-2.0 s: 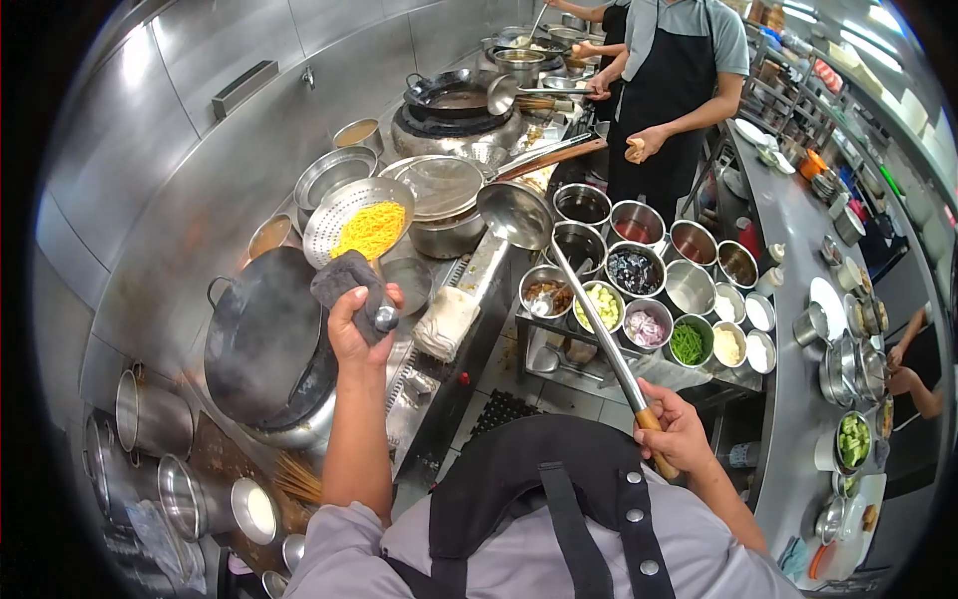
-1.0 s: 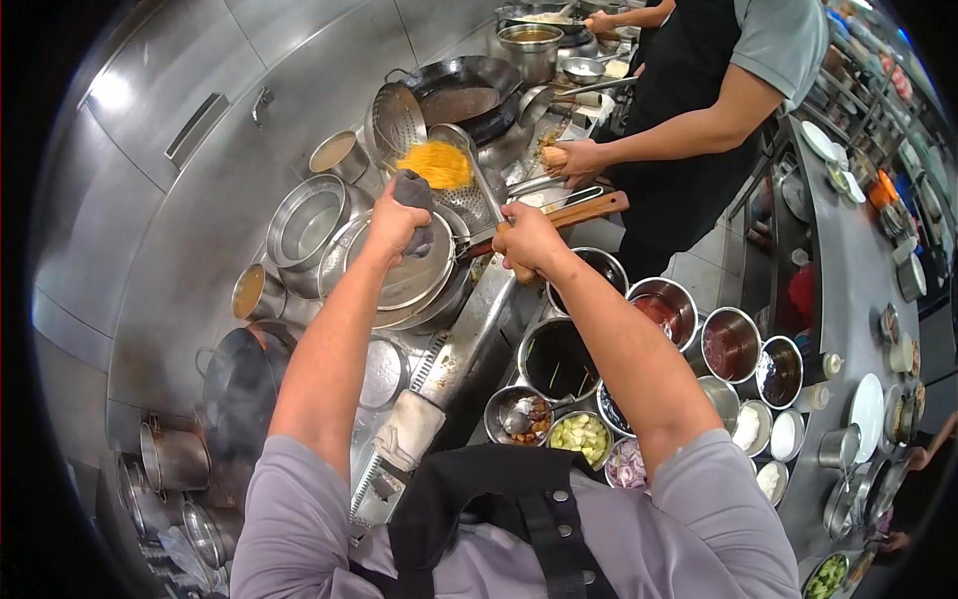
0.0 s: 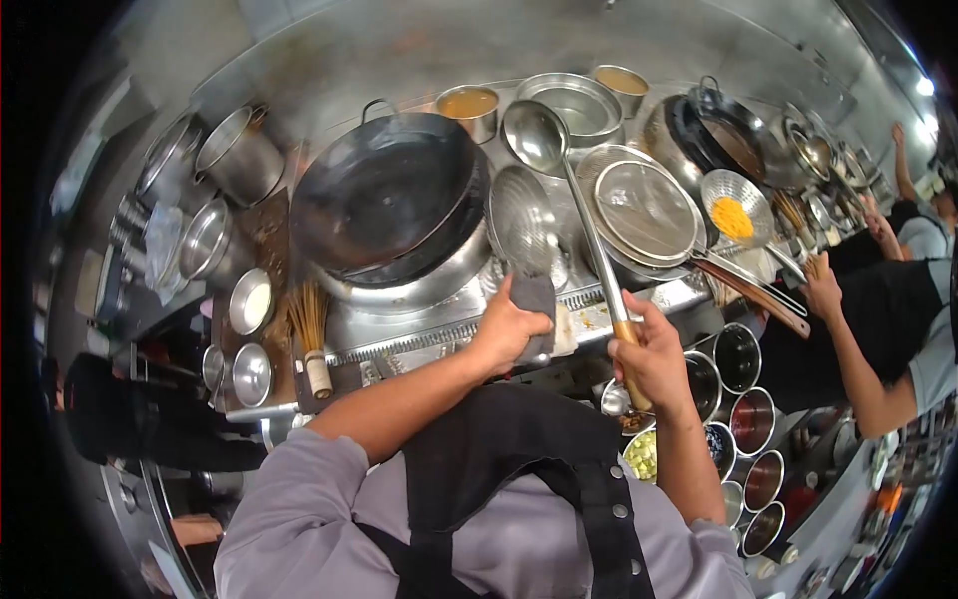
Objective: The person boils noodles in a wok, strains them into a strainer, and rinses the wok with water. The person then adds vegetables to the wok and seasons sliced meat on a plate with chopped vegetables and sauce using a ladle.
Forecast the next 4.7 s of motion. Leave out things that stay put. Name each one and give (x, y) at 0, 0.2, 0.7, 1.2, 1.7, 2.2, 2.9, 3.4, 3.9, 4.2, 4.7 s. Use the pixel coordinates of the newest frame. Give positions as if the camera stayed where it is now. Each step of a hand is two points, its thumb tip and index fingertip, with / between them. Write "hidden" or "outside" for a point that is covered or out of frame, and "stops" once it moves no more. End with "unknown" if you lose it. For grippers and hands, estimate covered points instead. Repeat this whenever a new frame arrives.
perforated steel strainer: (522, 222) (528, 259) (529, 247) stops
long steel ladle with wooden handle: (585, 225) (400, 293) (349, 284) (140, 317) (150, 294) (172, 243) (408, 202) (218, 261) (229, 594) outside outside
dark gray cloth: (533, 311) (531, 329) (351, 384) (278, 406) (272, 441) (250, 375) stops
left hand: (549, 315)/(541, 275) (538, 331)/(541, 311) (316, 380)/(327, 370) (246, 408)/(241, 395) (243, 437)/(235, 429) (291, 389)/(289, 379) (540, 409)/(549, 387) (358, 298)/(351, 279) (363, 277)/(368, 263) (409, 356)/(417, 330) unknown
right hand: (611, 344)/(620, 293) (580, 389)/(593, 339) (513, 288)/(523, 252) (188, 298)/(189, 274) (162, 262)/(166, 264) (222, 219)/(218, 217) (454, 265)/(451, 219) (401, 294)/(417, 255) (509, 447)/(524, 401) (547, 469)/(557, 438) outside

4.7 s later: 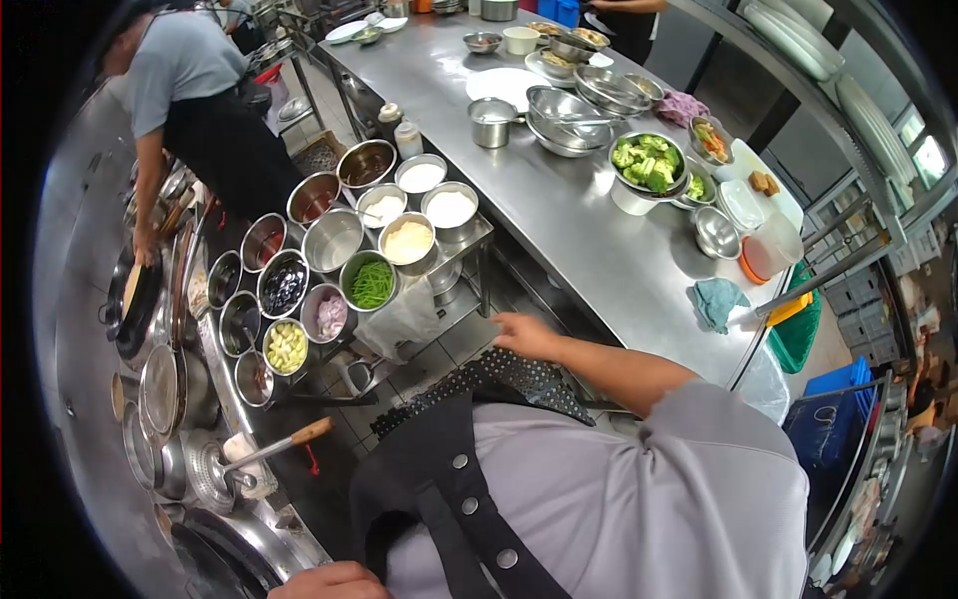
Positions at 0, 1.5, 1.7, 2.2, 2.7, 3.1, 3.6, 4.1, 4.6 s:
long steel ladle with wooden handle: (262, 452) hidden hidden hidden (121, 488) (122, 524) hidden (125, 465) (121, 516)
left hand: outside outside outside (473, 598)/outside (453, 562)/(455, 567) (306, 483)/(301, 479) (318, 446)/(310, 441) (403, 545)/(403, 551) outside
right hand: (496, 340)/(491, 317) (230, 590)/(224, 584) outside outside (129, 460)/(132, 460) (109, 477)/(112, 480) (161, 509)/(160, 508) (140, 455)/(142, 455) (108, 474)/(109, 475)

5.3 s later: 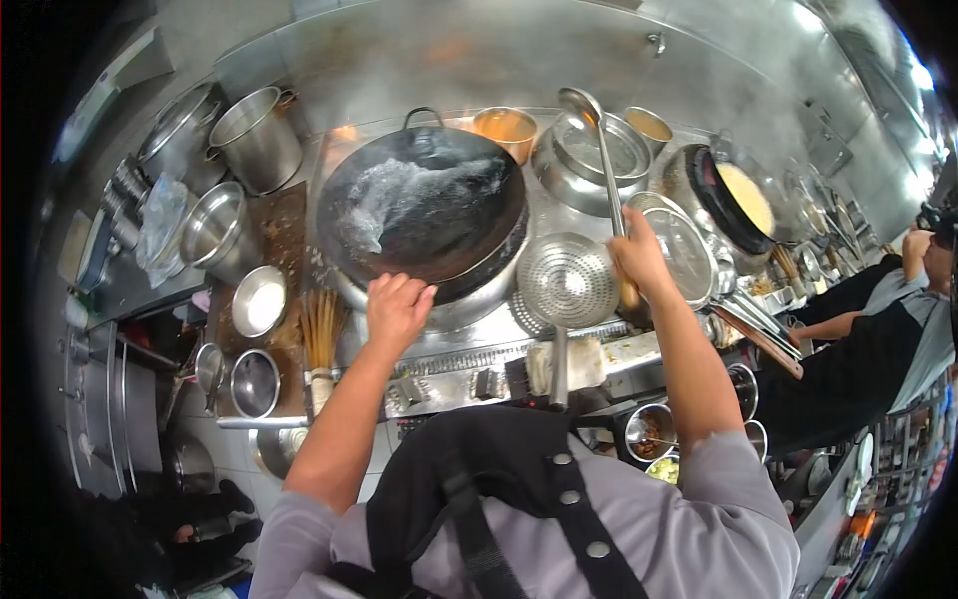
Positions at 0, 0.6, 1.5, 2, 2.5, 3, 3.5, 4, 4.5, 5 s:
long steel ladle with wooden handle: (608, 177) (622, 169) (571, 382) (576, 410) stops
large black wok: (421, 207) (421, 207) (417, 203) (451, 215) (428, 217) stops
steel bowl for broccoli and carrot: hidden hidden outside outside outside outside outside outside (557, 513) (361, 191)
steel bowl for broccoli: hidden hidden hidden outside outside outside outside hidden outside (456, 225)
left hand: (433, 288)/(424, 289) (433, 288)/(422, 289) (429, 298)/(417, 306) (470, 365)/(458, 339) outside outside outside outside (524, 523)/(537, 517) (316, 200)/(315, 200)
right hand: (614, 237)/(621, 209) (664, 172)/(664, 175) (558, 469)/(582, 439) outside outside outside outside unknown

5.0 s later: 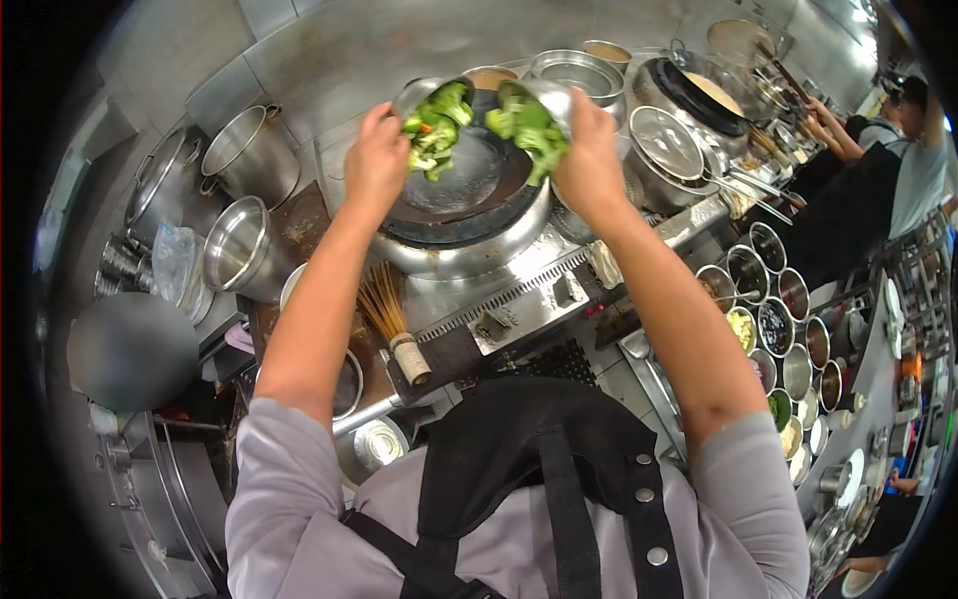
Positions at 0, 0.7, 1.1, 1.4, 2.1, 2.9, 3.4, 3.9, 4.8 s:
steel bowl for broccoli and carrot: (431, 120) (370, 148) (487, 112) (769, 480) outside hidden hidden hidden hidden
steel bowl for broccoli: (536, 118) (573, 124) (745, 317) (762, 492) outside hidden hidden hidden hidden
steel dish of sliced meat: (787, 591) (787, 591) (787, 591) (787, 591) (787, 591) (768, 523) (736, 317) (668, 323) (701, 323)
left hand: (395, 130)/(393, 131) (348, 168)/(350, 161) (465, 157)/(468, 162) (764, 468)/(757, 467) (644, 466)/(639, 459) (807, 519)/(802, 519) (698, 325)/(697, 320) (647, 338)/(647, 332) (696, 330)/(691, 311)
right hand: (575, 151)/(583, 92) (594, 140)/(591, 100) (760, 346)/(766, 329) (787, 499)/(798, 480) outside (803, 556)/(805, 550) (768, 379)/(772, 365) (751, 327)/(744, 318) (743, 332)/(740, 326)

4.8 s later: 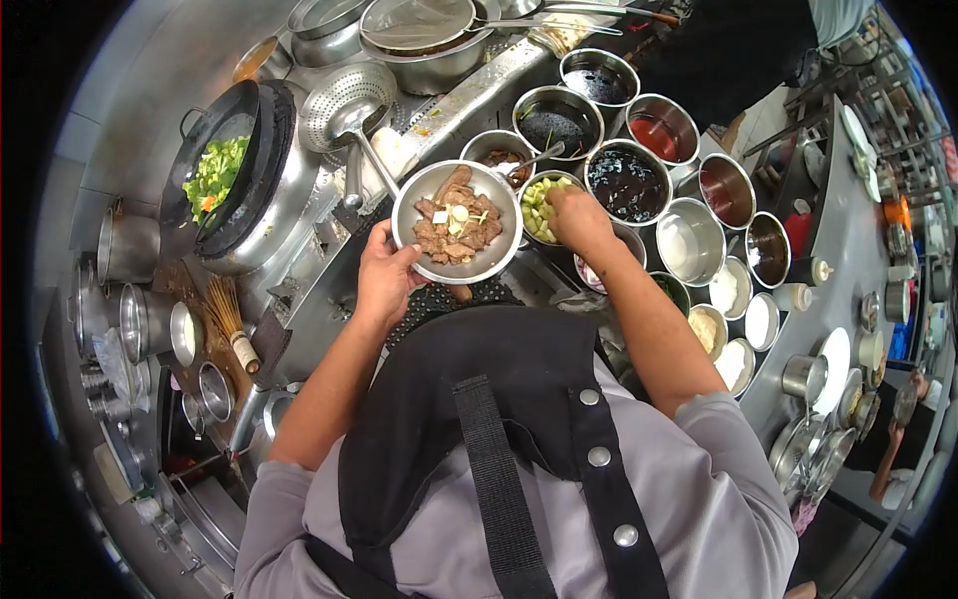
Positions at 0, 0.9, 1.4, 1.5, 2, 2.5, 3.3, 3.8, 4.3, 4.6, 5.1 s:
steel dish of sliced meat: (457, 222) (390, 244) (391, 242) (391, 242) (390, 239) (411, 211) (420, 247) (406, 249) (363, 256) (332, 254) (262, 294)
small steel spoon: (527, 162) (494, 169) (504, 181) (504, 181) (510, 177) (522, 149) (500, 176) stops
left hand: (418, 243)/(410, 219) (363, 265)/(357, 242) (363, 269)/(356, 244) (364, 268)/(356, 242) (366, 263)/(357, 238) (382, 234)/(376, 213) (371, 261)/(366, 239) (362, 267)/(356, 240) (334, 280)/(326, 255) (315, 284)/(309, 264) (270, 324)/(258, 304)
right hand: (555, 207)/(551, 199) (518, 154)/(524, 148) (566, 167)/(558, 170) (570, 167)/(563, 170) (558, 171)/(552, 172) (562, 164)/(554, 161) (626, 279)/(630, 270) (561, 225)/(563, 222) (677, 269)/(685, 265) (616, 295)/(620, 283) (431, 265)/(435, 229)

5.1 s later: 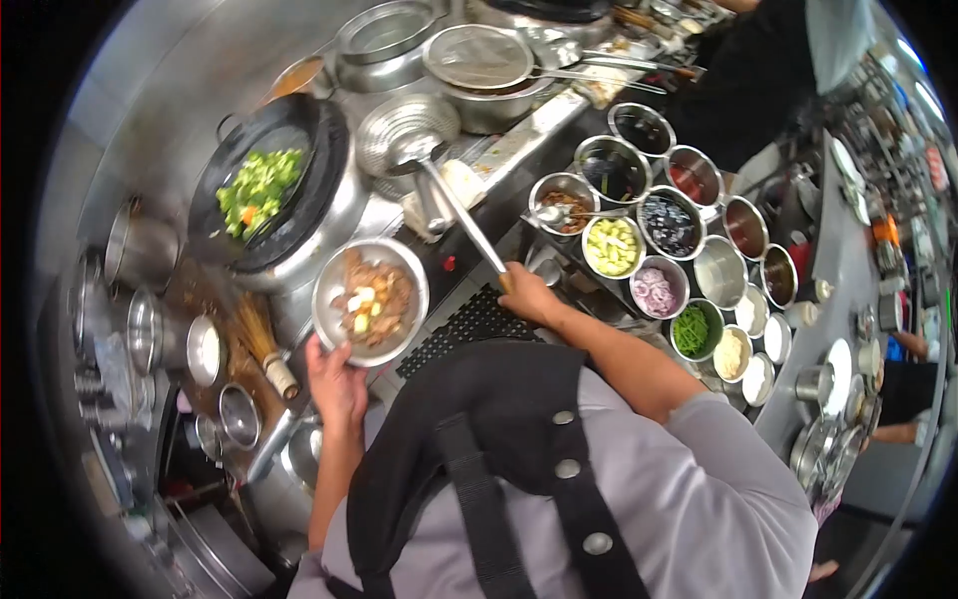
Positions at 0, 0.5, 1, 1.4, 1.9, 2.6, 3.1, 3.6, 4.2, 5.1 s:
long steel ladle with wooden handle: (463, 219) (682, 202) (690, 210) (702, 204) (711, 200) (713, 200) (704, 208) (696, 201) (673, 255) (701, 266)
steel dish of sliced meat: (370, 301) (414, 285) (484, 260) (477, 257) (490, 240) (515, 211) (562, 163) (568, 158) (483, 222) (586, 180)
left hand: (346, 341)/(329, 319) (383, 321)/(369, 299) (447, 291)/(437, 266) (439, 288)/(429, 264) (452, 267)/(441, 245) (479, 232)/(468, 212) (532, 174)/(520, 155) (538, 169)/(524, 150) (447, 245)/(435, 227) (553, 190)/(543, 170)
right hand: (502, 293)/(505, 260) (672, 308)/(679, 276) (684, 273)/(685, 251) (702, 259)/(699, 248) (708, 259)/(704, 248) (709, 256)/(708, 249) (721, 310)/(708, 283) (687, 262)/(690, 236) (668, 338)/(666, 312) (689, 384)/(691, 344)

